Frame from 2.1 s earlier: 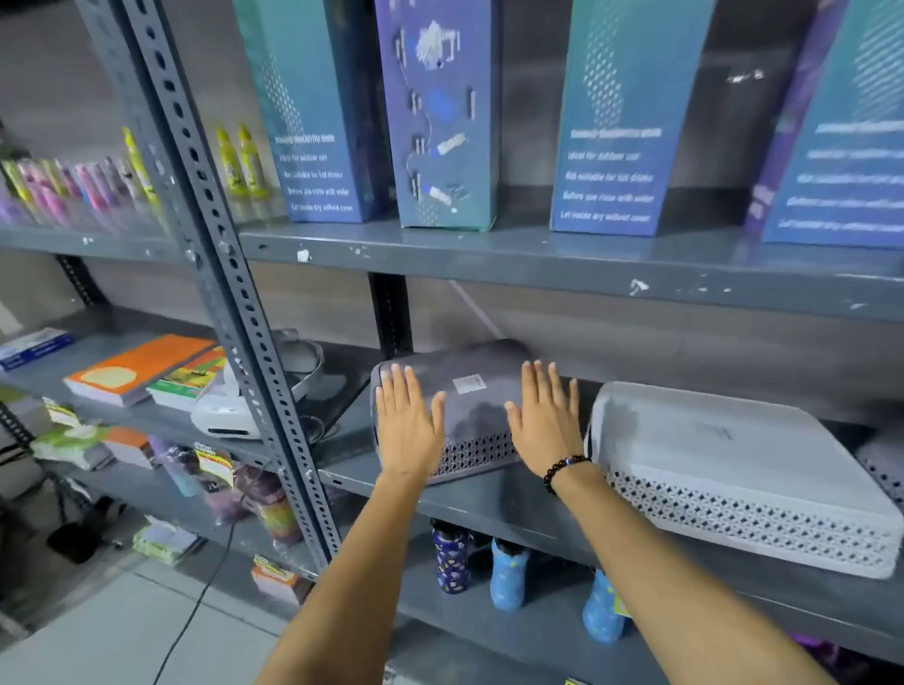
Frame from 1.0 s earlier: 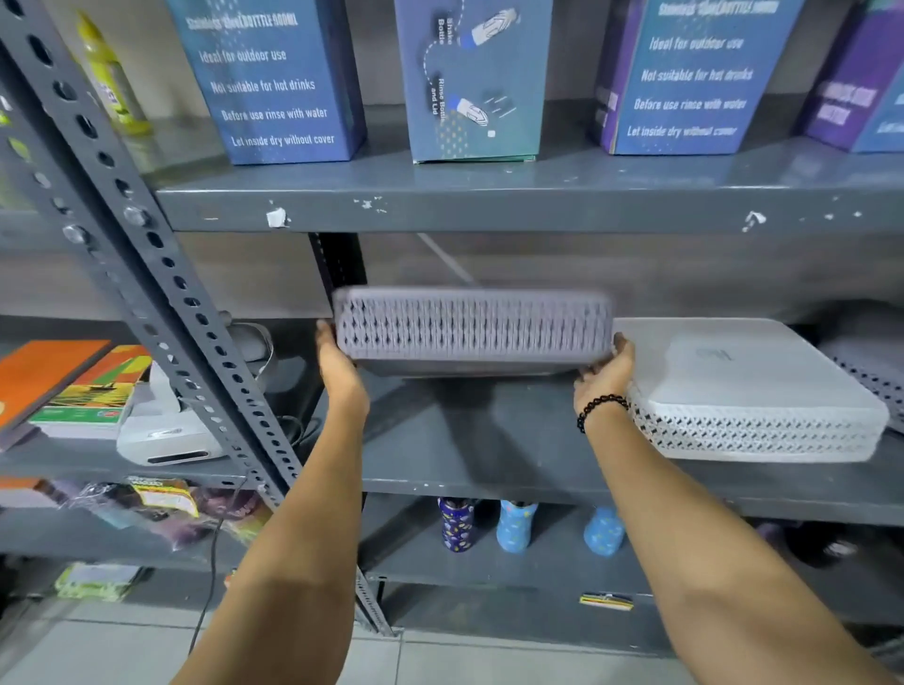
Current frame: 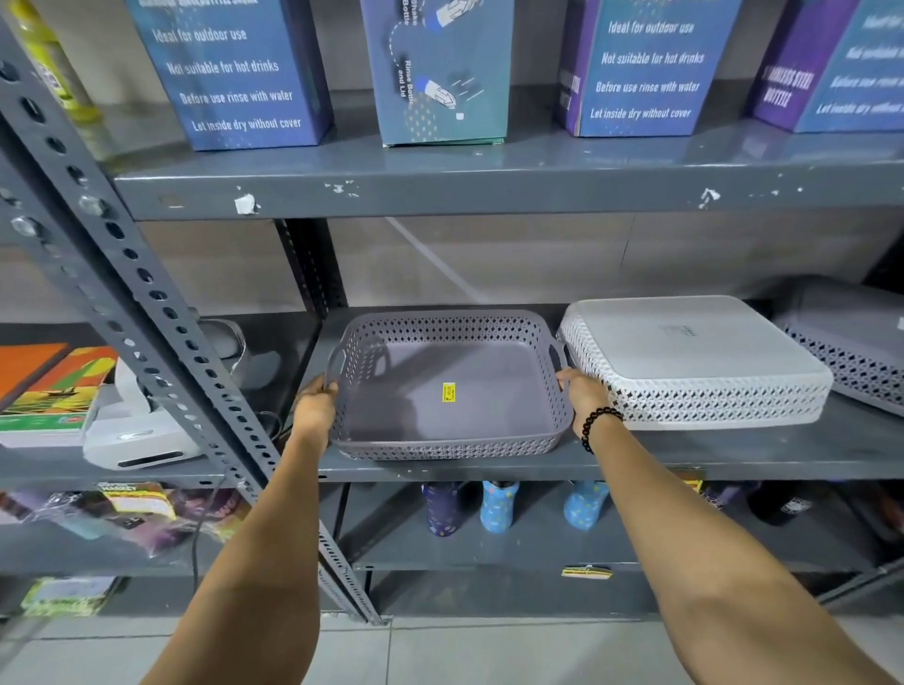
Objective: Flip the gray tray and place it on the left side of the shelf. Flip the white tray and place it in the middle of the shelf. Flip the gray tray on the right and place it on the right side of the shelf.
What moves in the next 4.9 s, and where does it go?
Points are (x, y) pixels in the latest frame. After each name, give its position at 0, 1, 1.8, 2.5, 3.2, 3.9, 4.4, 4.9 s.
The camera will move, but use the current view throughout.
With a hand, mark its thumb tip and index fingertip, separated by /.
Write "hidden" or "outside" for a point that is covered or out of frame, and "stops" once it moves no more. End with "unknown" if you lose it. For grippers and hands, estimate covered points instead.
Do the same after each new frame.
gray perforated plastic tray: (448, 386) (370, 387) stops
white perforated plastic tray: (692, 359) (678, 362) (707, 309) (696, 375) (707, 372) stops
gray perforated plastic tray: (850, 339) (850, 339) (850, 339) (850, 339) outside outside outside outside
left hand: (332, 384)/(343, 382) (617, 303)/(590, 312) (566, 292)/(573, 309) (574, 379)/(570, 369) (660, 341)/(644, 328) (847, 284)/(796, 292) (818, 267)/(842, 279) (799, 322)/(783, 326)
right hand: (562, 381)/(565, 381) (785, 327)/(795, 335) (867, 309)/(825, 315) (798, 362)/(782, 362) (859, 342)/(836, 349) outside outside outside

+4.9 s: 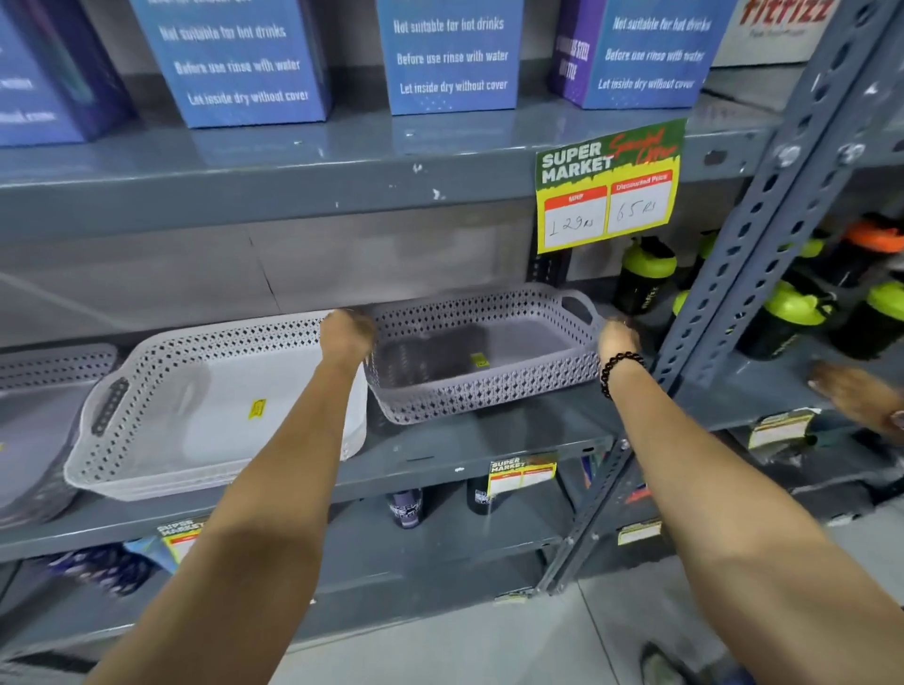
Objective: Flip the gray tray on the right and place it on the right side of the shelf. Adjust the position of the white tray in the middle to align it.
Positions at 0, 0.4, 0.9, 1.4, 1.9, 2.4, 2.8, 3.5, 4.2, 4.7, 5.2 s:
white perforated plastic tray: (219, 407) (219, 407) (219, 407) (224, 406) (249, 401) stops
left hand: (361, 331)/(364, 334) (371, 341)/(378, 335) (362, 358)/(367, 353) (327, 334)/(305, 330) (109, 375)/(96, 377) (90, 398)/(100, 367) (84, 409)/(102, 373) (87, 409)/(104, 376) stops
right hand: (606, 322)/(603, 328) (596, 360)/(626, 356) (537, 393)/(539, 399) (487, 367)/(498, 380) (351, 344)/(369, 322) (370, 371)/(366, 329) (372, 372)/(372, 333) (378, 382)/(373, 336) (375, 380)/(371, 334) stops

